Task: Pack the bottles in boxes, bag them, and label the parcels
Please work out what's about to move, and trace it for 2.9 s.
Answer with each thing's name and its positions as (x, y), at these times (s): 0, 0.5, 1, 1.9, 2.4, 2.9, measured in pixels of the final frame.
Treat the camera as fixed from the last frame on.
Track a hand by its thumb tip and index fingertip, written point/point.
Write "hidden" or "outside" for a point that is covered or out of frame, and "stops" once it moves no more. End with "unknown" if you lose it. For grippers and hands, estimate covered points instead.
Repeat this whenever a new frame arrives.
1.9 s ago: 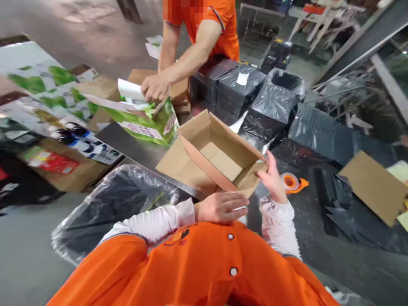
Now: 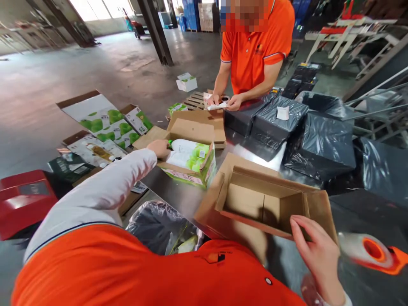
white coconut water bottle with green cap: (187, 148) (187, 148) (190, 144) (197, 135) (192, 133) (183, 140)

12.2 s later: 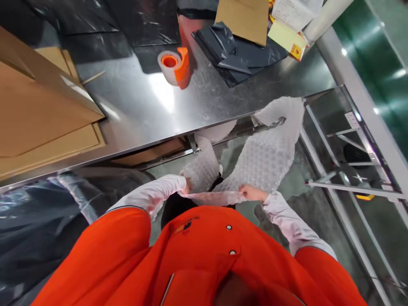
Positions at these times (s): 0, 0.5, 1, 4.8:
large bubble wrap sheet: hidden (250, 167) (216, 181) outside

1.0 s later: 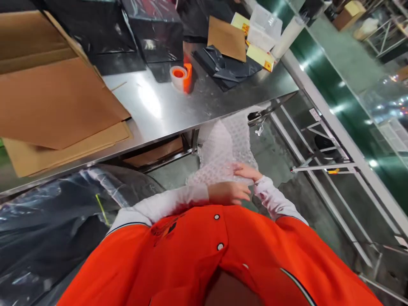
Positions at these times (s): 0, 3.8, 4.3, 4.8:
large bubble wrap sheet: (224, 155) (77, 272) outside (12, 71)
right hand: (234, 174)/(225, 173) (142, 158)/(144, 160) (129, 126)/(124, 127) (116, 39)/(113, 32)

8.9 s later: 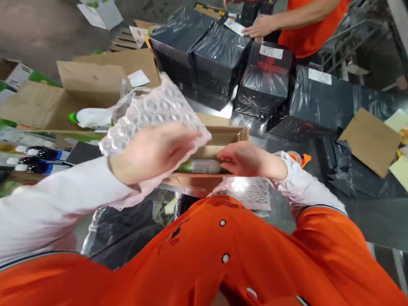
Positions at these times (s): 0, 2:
white coconut water bottle with green cap: (199, 167) (313, 145)
large bubble wrap sheet: (153, 128) (193, 143)
left hand: (194, 142)/(197, 135) (181, 131)/(161, 117)
right hand: (221, 165)/(215, 159) (317, 155)/(301, 134)

